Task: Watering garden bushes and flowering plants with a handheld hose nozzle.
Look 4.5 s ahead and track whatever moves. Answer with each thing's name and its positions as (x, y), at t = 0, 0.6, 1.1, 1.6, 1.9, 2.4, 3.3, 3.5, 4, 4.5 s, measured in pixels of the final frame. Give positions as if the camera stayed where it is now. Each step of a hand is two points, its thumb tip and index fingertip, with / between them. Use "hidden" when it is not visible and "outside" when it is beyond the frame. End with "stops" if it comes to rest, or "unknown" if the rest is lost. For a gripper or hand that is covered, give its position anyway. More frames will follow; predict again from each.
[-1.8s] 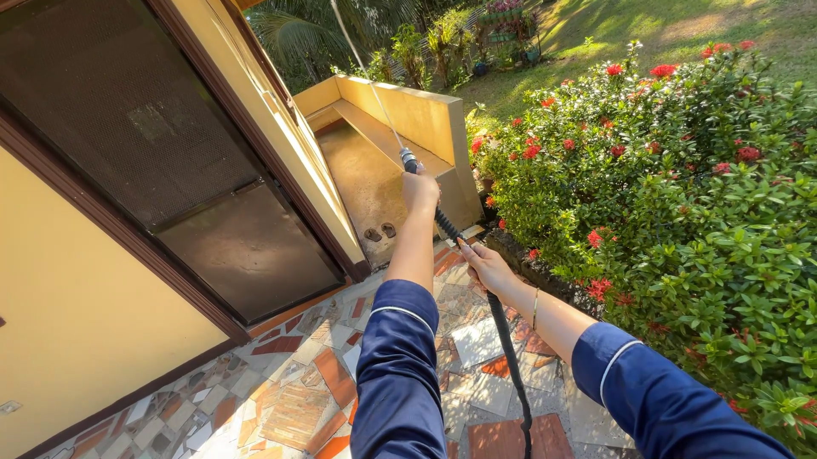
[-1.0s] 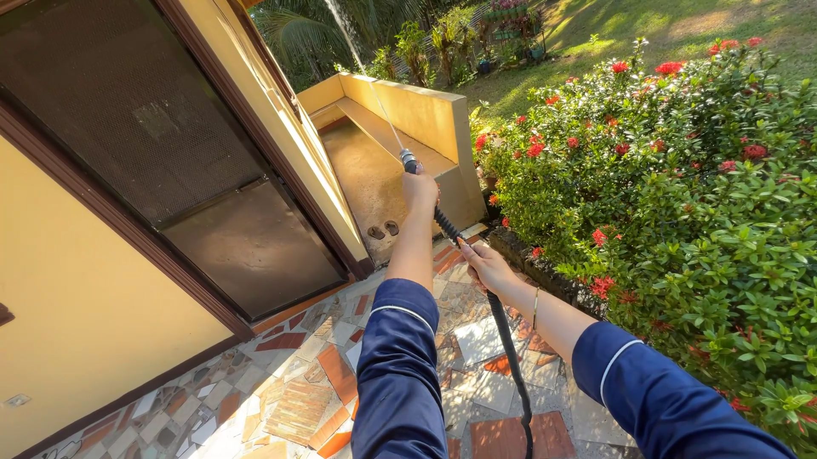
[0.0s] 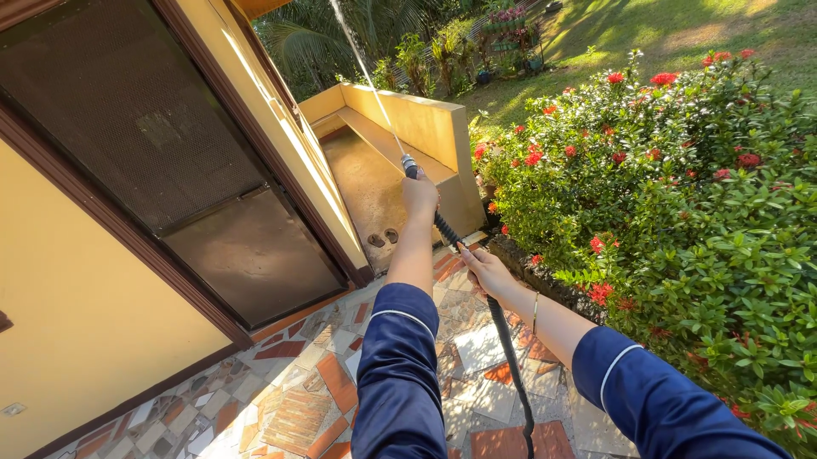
black garden hose with spray nozzle: (451, 235) (452, 236) (452, 243) (446, 254) (443, 262) (442, 277) (457, 252) (467, 242) (484, 238) (487, 234)
left hand: (418, 173)/(414, 183) (426, 176)/(428, 186) (426, 187)/(430, 198) (421, 200)/(424, 211) (421, 209)/(424, 220) (421, 224)/(424, 234) (435, 188)/(436, 194) (447, 174)/(449, 184) (452, 161)/(455, 172) (452, 162)/(454, 173)
right hand: (464, 250)/(463, 267) (466, 252)/(464, 270) (468, 259)/(467, 276) (462, 269)/(461, 283) (459, 273)/(459, 290) (459, 282)/(458, 296) (470, 269)/(467, 285) (480, 259)/(476, 277) (487, 258)/(490, 270) (494, 254)/(496, 268)

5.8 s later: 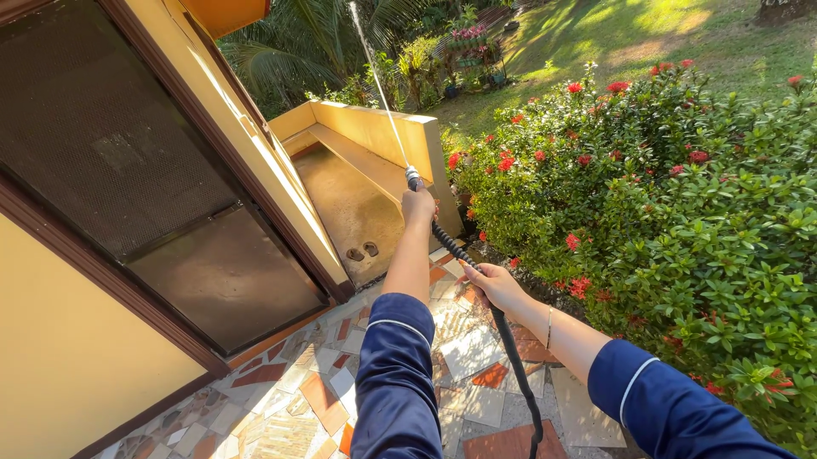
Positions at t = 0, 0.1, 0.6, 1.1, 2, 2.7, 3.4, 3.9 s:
black garden hose with spray nozzle: (457, 251) (457, 250) (457, 248) (456, 249) (458, 248) (471, 243) (491, 261) (497, 264)
left hand: (422, 185)/(424, 196) (421, 184)/(424, 194) (421, 182)/(425, 193) (419, 183)/(423, 192) (432, 178)/(431, 191) (442, 175)/(435, 182) (451, 170)/(451, 179) (453, 157)/(449, 166)
right hand: (467, 267)/(469, 282) (467, 266)/(468, 280) (468, 265)/(467, 278) (468, 266)/(468, 281) (469, 264)/(469, 280) (483, 261)/(478, 279) (497, 295)/(501, 300) (510, 309)/(511, 314)

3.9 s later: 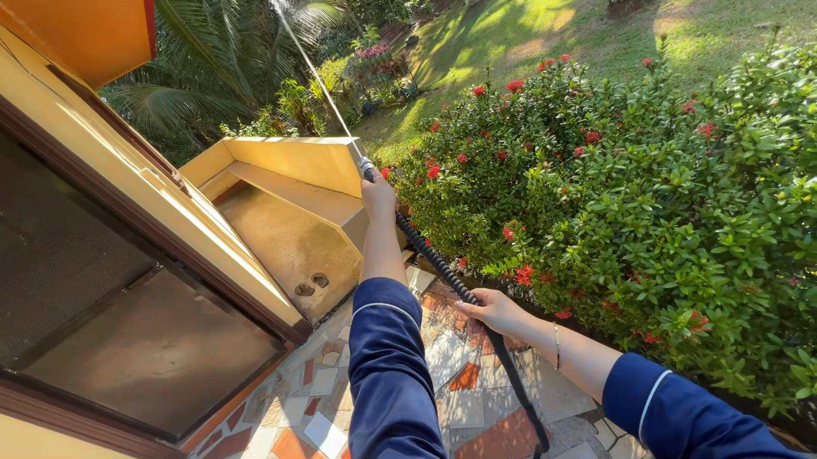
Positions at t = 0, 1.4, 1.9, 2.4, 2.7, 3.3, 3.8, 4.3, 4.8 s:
black garden hose with spray nozzle: (440, 266) (442, 271) (439, 276) (438, 297) (444, 300) stops
left hand: (377, 172)/(376, 181) (386, 173)/(388, 183) (393, 178)/(394, 190) (400, 213)/(407, 225) (408, 224)/(412, 236) (414, 233)/(414, 246) (415, 234)/(415, 246) (412, 237)/(414, 248) (405, 240)/(412, 253)
right hand: (460, 307)/(463, 311) (472, 317)/(465, 324) (472, 320)/(465, 325) (475, 331)/(467, 335) (477, 331)/(468, 334) (483, 331)/(475, 330) (484, 330)/(473, 329) (484, 330)/(473, 329) (478, 330)/(472, 338)

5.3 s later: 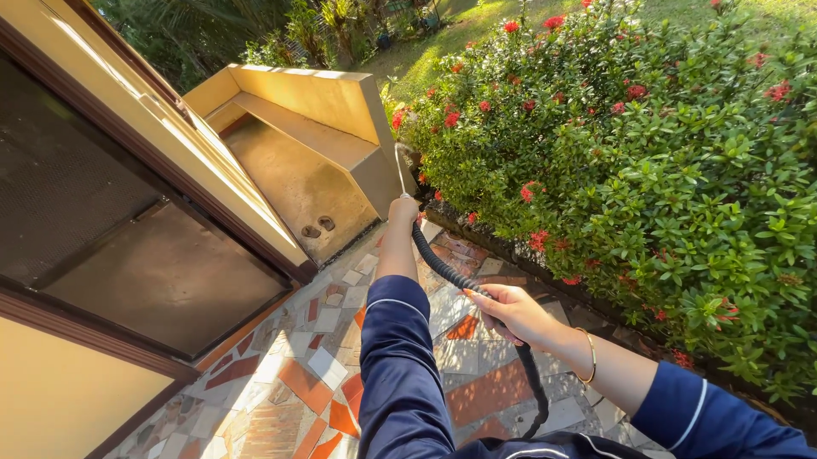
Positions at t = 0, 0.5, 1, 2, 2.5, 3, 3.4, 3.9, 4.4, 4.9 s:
black garden hose with spray nozzle: (443, 269) (431, 267) (433, 239) (446, 228) (454, 218) stops
left hand: (404, 198)/(417, 206) (404, 186)/(407, 199) (379, 148)/(356, 148) (377, 142)/(368, 148) (387, 135)/(370, 147) (387, 139)/(369, 148) (385, 136)/(366, 145) (381, 138)/(360, 141) (377, 140)/(357, 141) (372, 143)/(354, 146)
right hand: (478, 295)/(467, 298) (472, 295)/(463, 299) (473, 279)/(463, 277) (485, 268)/(473, 265) (496, 257)/(483, 252) stops

